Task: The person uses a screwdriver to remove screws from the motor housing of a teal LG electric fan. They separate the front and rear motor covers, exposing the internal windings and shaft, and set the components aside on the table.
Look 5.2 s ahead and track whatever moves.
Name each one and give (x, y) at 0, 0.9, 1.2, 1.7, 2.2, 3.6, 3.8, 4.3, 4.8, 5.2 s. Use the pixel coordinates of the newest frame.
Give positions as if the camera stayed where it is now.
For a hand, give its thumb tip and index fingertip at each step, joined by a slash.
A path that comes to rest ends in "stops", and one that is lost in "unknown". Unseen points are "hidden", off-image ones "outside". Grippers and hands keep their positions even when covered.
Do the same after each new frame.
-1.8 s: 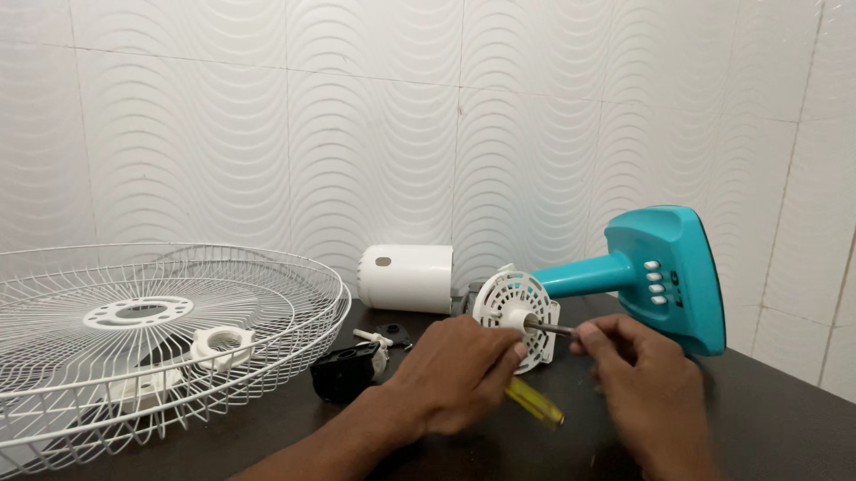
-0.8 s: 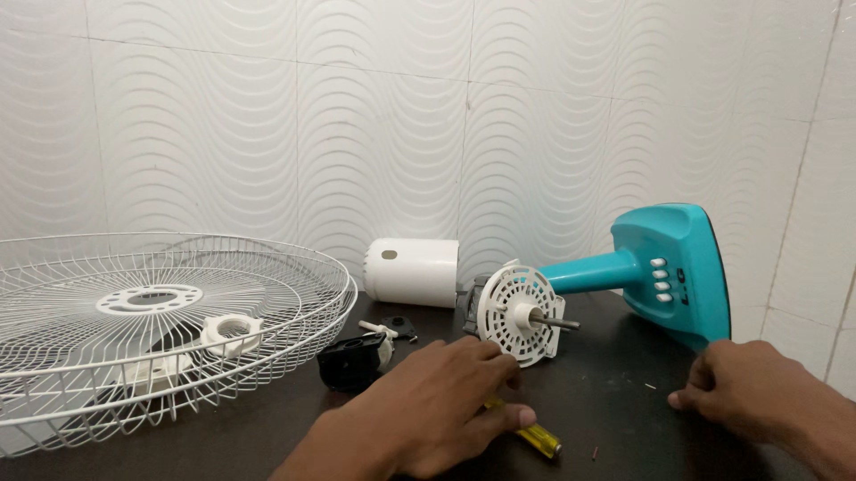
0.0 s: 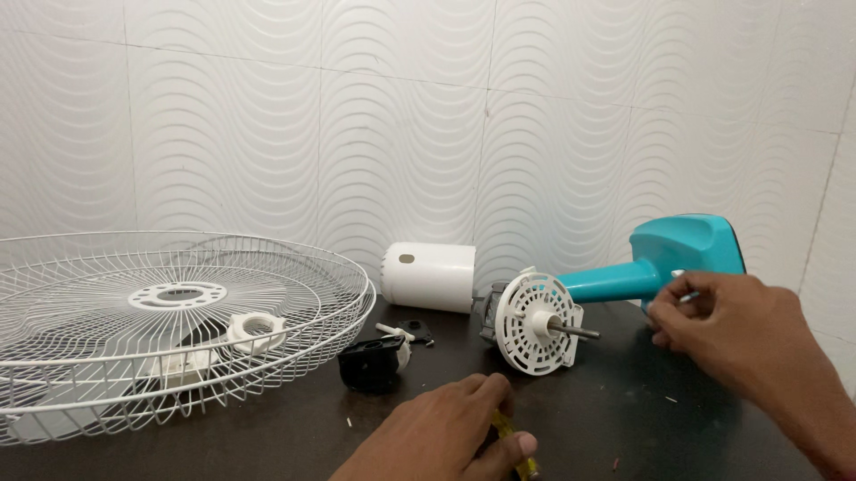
yellow-handled screwdriver: (508, 434) hidden hidden hidden (475, 401) (594, 346) stops
small metal screw: (689, 297) (484, 333) (417, 346) (417, 346) hidden hidden hidden hidden hidden hidden
left hand: (534, 436)/(493, 420) (491, 433)/(485, 402) (498, 419)/(482, 404) (447, 396)/(434, 399) (444, 395)/(443, 375) (523, 341)/(493, 283) (523, 345)/(493, 283) (525, 352)/(491, 292) (524, 349)/(493, 292) (527, 349)/(505, 296)
right hand: (659, 314)/(671, 321) (422, 341)/(425, 340) (437, 322)/(430, 313) (470, 400)/(486, 412) (492, 418)/(514, 421) (601, 344)/(596, 347) (602, 341)/(596, 345) (594, 340)/(593, 334) (603, 349)/(581, 322) (604, 367)/(581, 354)

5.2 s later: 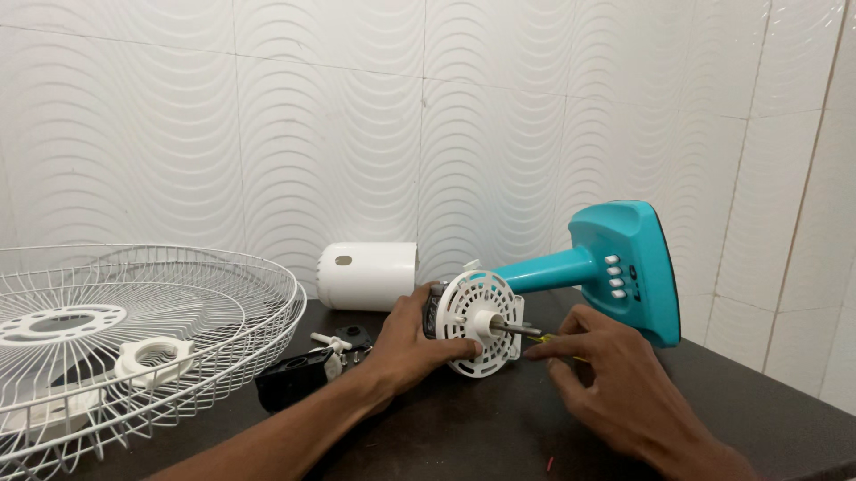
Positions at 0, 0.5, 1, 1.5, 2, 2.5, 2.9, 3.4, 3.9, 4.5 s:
yellow-handled screwdriver: (548, 341) (568, 321) (547, 342) (556, 343) (562, 345) (556, 346) (565, 336) stops
left hand: (479, 355)/(458, 298) (488, 352)/(458, 296) (486, 346)/(448, 293) (486, 347)/(451, 295) (484, 351)/(448, 295) (487, 352)/(440, 293) stops
right hand: (558, 367)/(536, 354) (573, 339)/(569, 305) (556, 336)/(559, 347) (549, 342)/(550, 335) (546, 355)/(535, 327) (562, 332)/(571, 344) (553, 335)/(561, 320) (570, 324)/(573, 333) (559, 342)/(569, 326) (559, 331)/(568, 323)

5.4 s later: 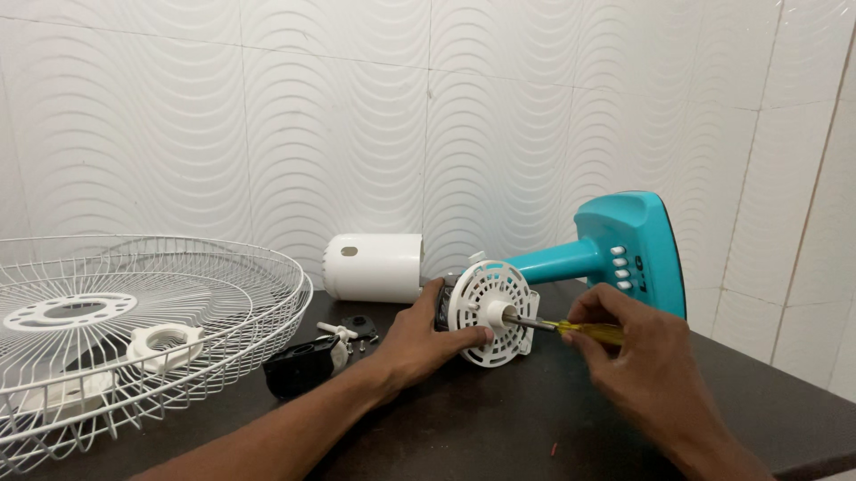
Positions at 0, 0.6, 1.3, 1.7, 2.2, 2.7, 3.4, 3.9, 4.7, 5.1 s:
yellow-handled screwdriver: (568, 327) (551, 314) (565, 283) (561, 279) (556, 279) (560, 279) (560, 277) (563, 277) stops
fan motor with white perforated cover: (488, 313) (475, 296) (482, 298) stops
left hand: (492, 337)/(444, 284) (466, 301)/(446, 302) (472, 295)/(450, 294) (471, 296)/(450, 298) (472, 297)/(448, 292) stops
right hand: (562, 331)/(572, 316) (552, 313)/(562, 297) (554, 271)/(582, 257) (553, 269)/(569, 247) (558, 273)/(573, 238) (574, 271)/(585, 228) (575, 271)/(582, 236) (579, 272)/(587, 227) (574, 272)/(586, 228) (582, 277)/(597, 235)

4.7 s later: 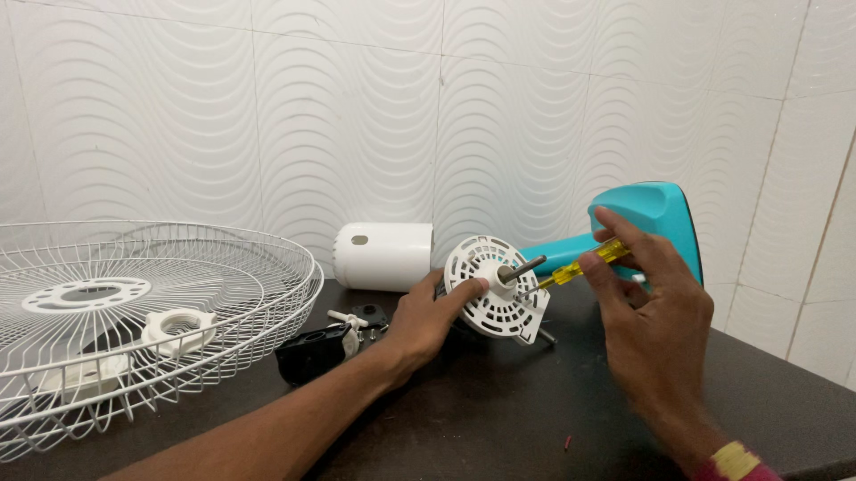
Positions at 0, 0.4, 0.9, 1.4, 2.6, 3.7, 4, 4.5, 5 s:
yellow-handled screwdriver: (574, 269) (577, 271) (575, 271) (575, 272) (574, 272) (557, 260) (535, 229) (489, 199) (485, 201)
fan motor with white perforated cover: (494, 287) (493, 286) (494, 287) (492, 286) (491, 288) (482, 289) (475, 284) (440, 269) (443, 269)
left hand: (482, 286)/(457, 283) (482, 285)/(457, 279) (483, 285)/(457, 279) (481, 285)/(458, 282) (480, 284)/(460, 281) (465, 278)/(453, 296) (452, 272)/(451, 301) (411, 260)/(431, 297) (413, 261)/(432, 296)
right hand: (587, 260)/(599, 215) (595, 265)/(611, 222) (591, 261)/(608, 220) (586, 262)/(600, 217) (583, 263)/(598, 218) (570, 250)/(577, 214) (536, 220)/(552, 171) (494, 193)/(484, 139) (486, 190)/(501, 142)

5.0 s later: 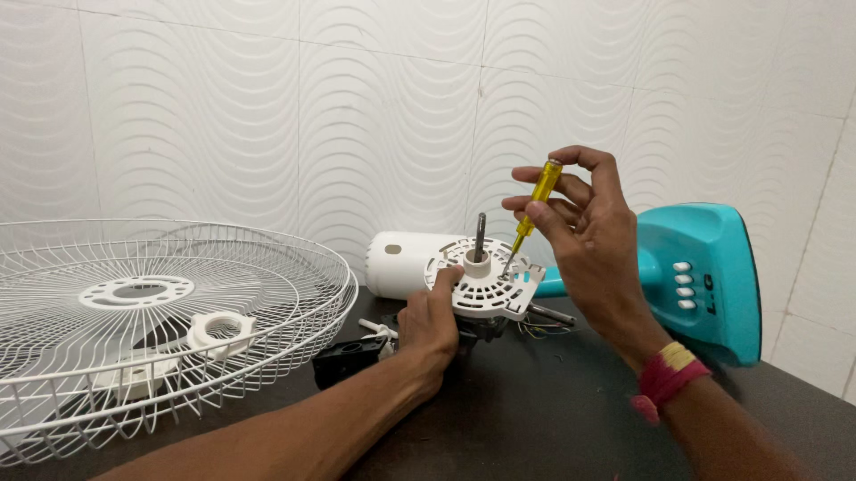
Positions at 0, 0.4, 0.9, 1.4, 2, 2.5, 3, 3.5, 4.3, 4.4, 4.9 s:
yellow-handled screwdriver: (531, 214) (537, 214) (530, 215) (530, 217) (536, 215) (540, 217) (536, 216) (538, 218) (545, 224) (547, 223) (556, 227)
left hand: (449, 270)/(466, 307) (453, 267)/(464, 307) (454, 270)/(463, 281) (455, 271)/(467, 292) stops
right hand: (533, 202)/(551, 154) (547, 207)/(566, 153) (529, 224)/(549, 158) (529, 227)/(553, 156) (538, 227)/(558, 154) (538, 225)/(560, 151) (536, 230)/(558, 149) (534, 231)/(560, 151) (521, 231)/(557, 159) (527, 231)/(559, 155) (521, 228)/(565, 176)

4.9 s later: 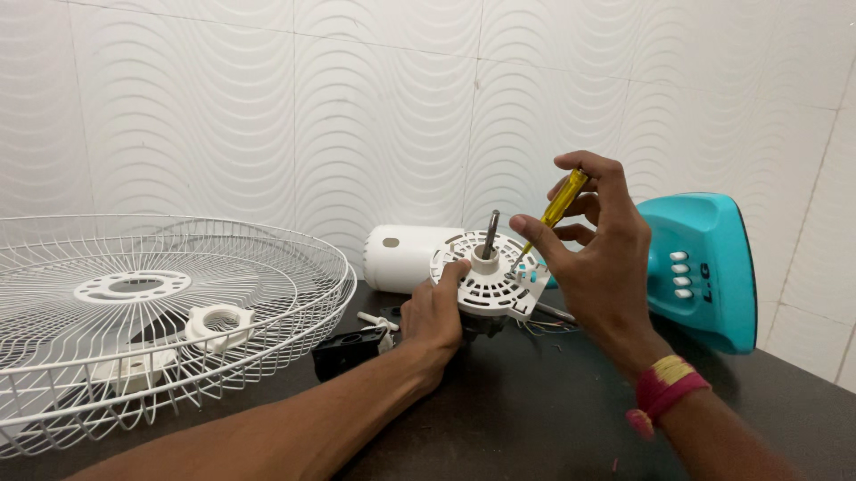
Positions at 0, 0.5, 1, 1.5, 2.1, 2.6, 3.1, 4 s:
yellow-handled screwdriver: (551, 218) (553, 217) (559, 218) (557, 225) (556, 221) (560, 222) (565, 226) (564, 237)
fan motor with white perforated cover: (487, 277) (497, 282) (501, 283) (510, 287) (487, 277) (494, 280) (495, 281) (502, 289)
left hand: (456, 262)/(466, 281) (469, 268)/(474, 291) (475, 265)/(470, 290) (486, 276)/(475, 301) (458, 267)/(471, 293) (464, 267)/(473, 278) (468, 269)/(477, 286) (474, 272)/(474, 296)
right hand: (516, 220)/(559, 166) (543, 215)/(569, 136) (528, 213)/(569, 167) (556, 209)/(560, 164) (553, 207)/(572, 155) (553, 212)/(585, 140) (566, 215)/(581, 155) (550, 229)/(580, 165)

